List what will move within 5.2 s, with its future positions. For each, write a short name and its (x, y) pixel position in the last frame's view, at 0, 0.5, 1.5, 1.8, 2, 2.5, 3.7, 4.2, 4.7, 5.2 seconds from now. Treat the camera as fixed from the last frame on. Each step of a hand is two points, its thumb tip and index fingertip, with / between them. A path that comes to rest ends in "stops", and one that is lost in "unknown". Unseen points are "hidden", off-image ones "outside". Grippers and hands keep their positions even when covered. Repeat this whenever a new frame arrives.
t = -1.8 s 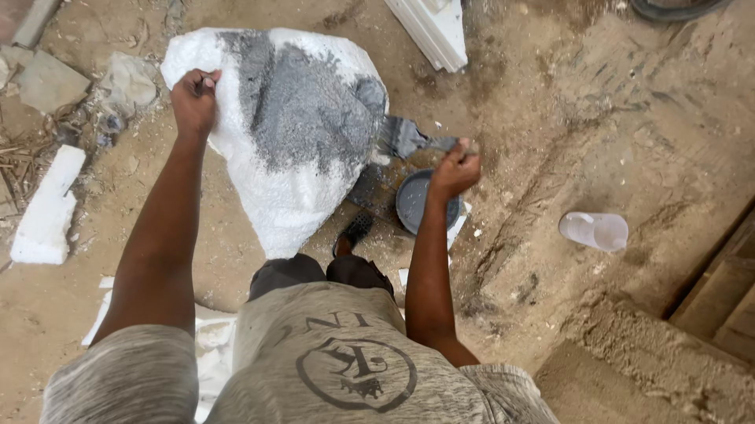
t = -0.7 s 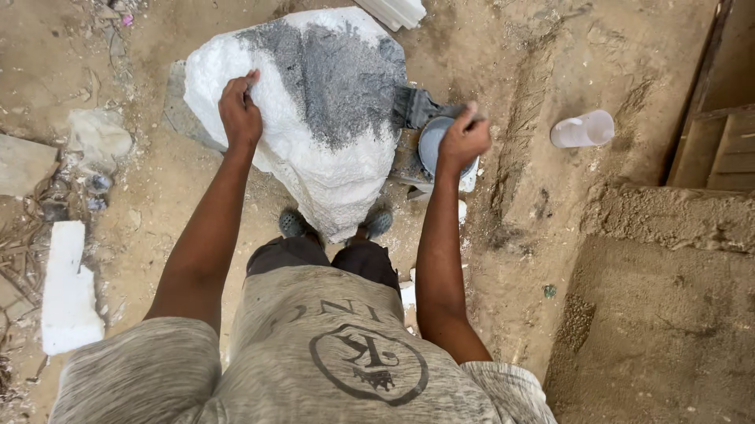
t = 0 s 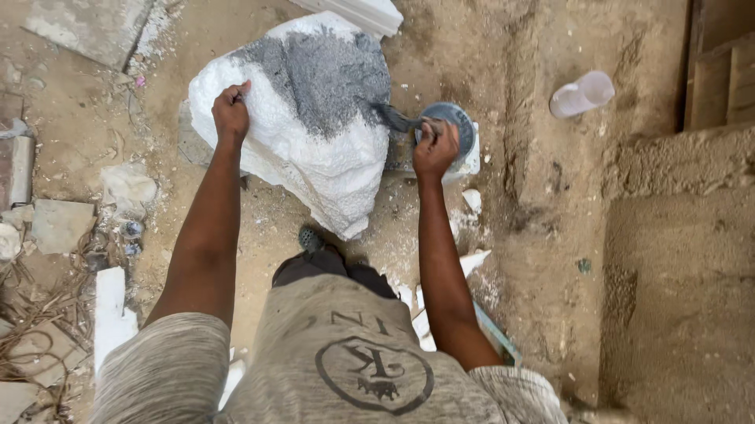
paintbrush coated in gray: (403, 122) (406, 123) (405, 123) (412, 110) (405, 110) (396, 133) (375, 147) (380, 163) (468, 144) (436, 135)
large white foam block partly coated gray: (302, 115) (299, 117) (303, 105) (307, 102) (309, 99) (313, 102) (307, 105) (307, 104) (301, 105) (294, 110)
left hand: (239, 85)/(249, 69) (241, 83)/(251, 72) (247, 95)/(259, 79) (246, 95)/(259, 79) (247, 93)/(259, 78) (246, 94)/(260, 81) (253, 96)/(267, 86) (242, 104)/(256, 91) (222, 106)/(231, 94) (207, 110)/(217, 108)
right hand: (426, 118)/(424, 117) (428, 113)/(433, 116) (439, 112)/(459, 110) (453, 104)/(460, 105) (437, 98)/(453, 88) (425, 126)/(433, 130) (397, 152)/(398, 147) (408, 170)/(406, 171) (481, 145)/(484, 141) (432, 141)/(432, 130)

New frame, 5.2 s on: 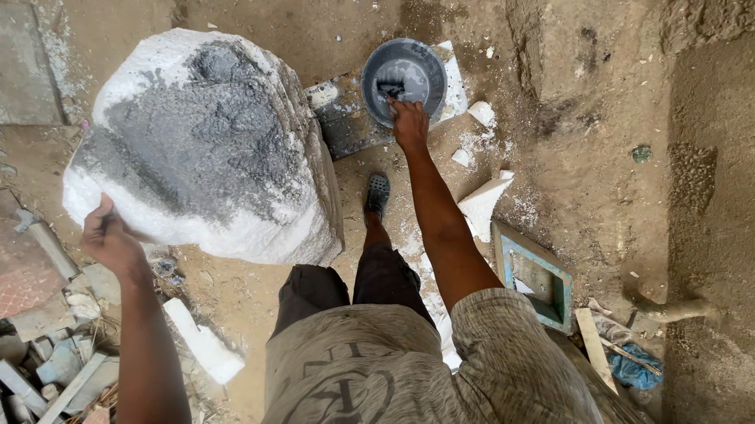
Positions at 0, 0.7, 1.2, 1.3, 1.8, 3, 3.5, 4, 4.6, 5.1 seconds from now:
paintbrush coated in gray: (392, 93) (410, 98) (402, 128) (369, 149) (306, 207) (284, 211) (270, 217) (248, 237) (207, 221) (216, 229)
large white foam block partly coated gray: (206, 146) (201, 151) (202, 164) (201, 168) (197, 177) (190, 195) (183, 201) (172, 194) (160, 201) (158, 208)
left hand: (110, 207)/(116, 201) (108, 195)/(110, 188) (123, 198)/(122, 181) (124, 195)/(124, 178) (138, 193)/(138, 172) (115, 207)/(104, 168) (113, 199)/(113, 170) (127, 198)/(121, 169) (128, 202)/(124, 173) (128, 203)/(114, 172)
right hand: (389, 103)/(384, 89) (425, 85)/(422, 76) (461, 148)/(442, 138) (439, 156)/(421, 148) (337, 220)/(341, 201) (308, 203)/(308, 198) (304, 206)/(301, 195) (269, 232)/(274, 220) (198, 197)/(210, 188) (207, 204)/(219, 193)

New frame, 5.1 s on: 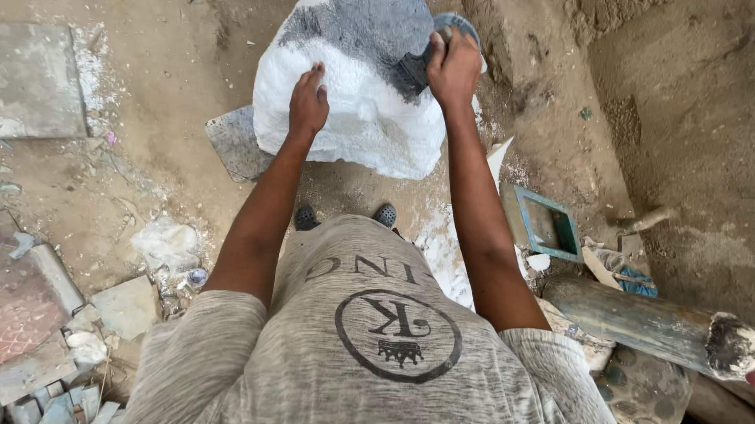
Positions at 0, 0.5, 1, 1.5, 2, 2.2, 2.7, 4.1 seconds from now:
paintbrush coated in gray: (416, 69) (429, 104) (450, 111) (448, 113) (456, 124) (455, 123) (453, 120) (455, 83)
large white foam block partly coated gray: (349, 78) (351, 77) (360, 76) (368, 81) (371, 82) (371, 82) (370, 82) (364, 78)
left hand: (325, 75)/(326, 44) (326, 82)/(324, 55) (327, 82)/(323, 53) (330, 84)/(324, 56) (332, 86)/(326, 57) (331, 88)/(323, 59) (330, 91)/(322, 62) (316, 62)/(310, 66)
right hand: (431, 32)/(433, 29) (462, 93)/(457, 94) (494, 110)/(485, 119) (494, 109)/(485, 110) (500, 131)/(492, 128) (498, 129)/(486, 126) (503, 124)/(490, 123) (466, 83)/(464, 80)

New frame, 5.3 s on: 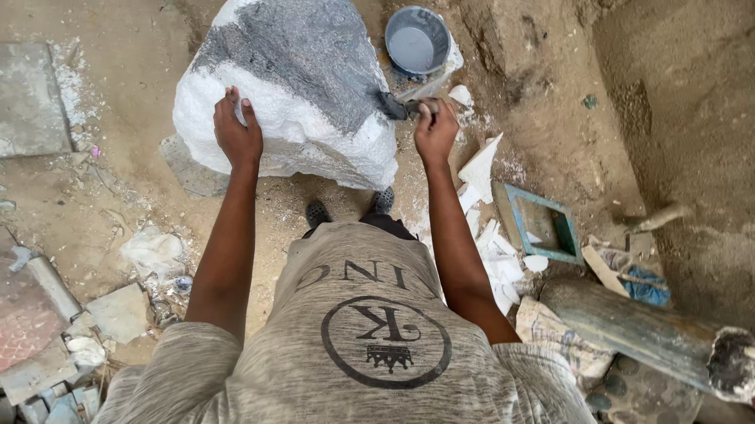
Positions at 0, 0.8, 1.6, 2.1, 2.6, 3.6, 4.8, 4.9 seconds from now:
paintbrush coated in gray: (401, 108) (407, 73) (405, 71) (412, 56) (413, 77) (421, 102) (413, 36) (420, 40)
large white foam block partly coated gray: (289, 92) (294, 93) (300, 83) (304, 78) (301, 85) (294, 83) (285, 86) (285, 83)
left hand: (244, 86)/(235, 78) (247, 80)/(233, 72) (241, 73)/(237, 80) (244, 74)/(236, 75) (244, 76)/(235, 74) (243, 88)/(234, 81) (201, 82)/(221, 104) (200, 79)/(218, 105)
right hand: (430, 93)/(428, 96) (439, 41)/(436, 45) (443, 30)/(440, 36) (444, 15)/(438, 28) (453, 39)/(447, 50) (470, 93)/(461, 98) (406, 26)/(405, 20) (425, 17)/(420, 17)

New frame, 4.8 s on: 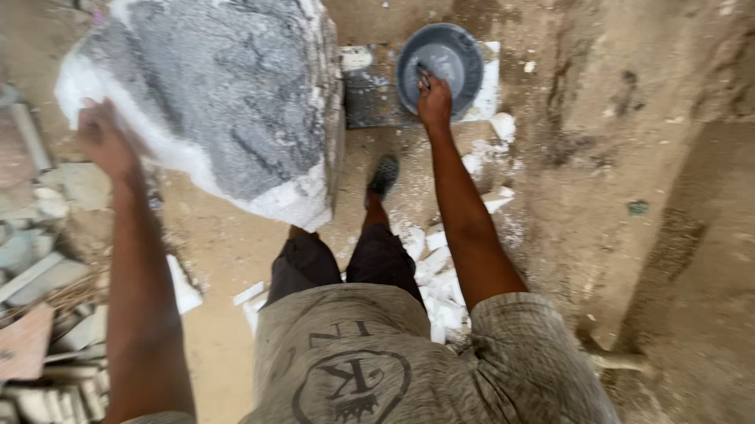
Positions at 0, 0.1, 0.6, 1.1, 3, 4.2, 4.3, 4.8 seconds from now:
paintbrush coated in gray: (423, 75) (431, 84) (463, 111) (478, 129) hidden hidden outside outside
large white foam block partly coated gray: (212, 94) (212, 91) (212, 100) (209, 106) (181, 92) (172, 93) (171, 93) (189, 90)
left hand: (73, 76)/(102, 105) (71, 72)/(96, 107) (68, 66)/(98, 102) (75, 69)/(104, 102) (155, 122)/(155, 99) (150, 120)/(152, 98) (150, 121)/(152, 98) (159, 124)/(159, 98)
right hand: (417, 60)/(423, 49) (445, 60)/(446, 54) (499, 114)/(485, 111) (512, 153)/(499, 141) unknown

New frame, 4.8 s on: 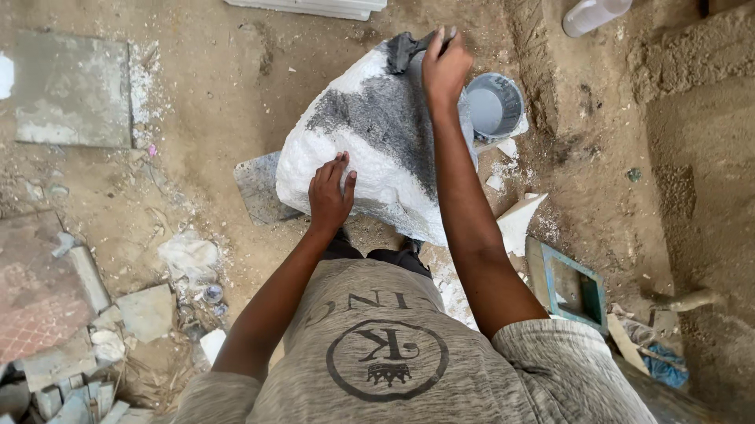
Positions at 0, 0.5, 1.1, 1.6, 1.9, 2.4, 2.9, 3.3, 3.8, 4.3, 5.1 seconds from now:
paintbrush coated in gray: (409, 48) (410, 54) (405, 49) (398, 55) (407, 58) (396, 43) (404, 51) (402, 50) (377, 59) (369, 75) (377, 62)
large white foam block partly coated gray: (377, 141) (373, 142) (376, 147) (377, 144) (375, 145) (375, 147) (376, 148) (375, 145) (373, 152) (372, 157) (369, 159)
right hand: (456, 11)/(449, 23) (440, 43)/(432, 54) (429, 40)/(432, 36) (425, 35)/(414, 34) (432, 20)/(424, 18) (420, 15)/(409, 16) (434, 39)/(421, 38) (425, 42)/(422, 41) (402, 38)/(391, 38) (380, 30)/(387, 31) (391, 21)/(403, 21)

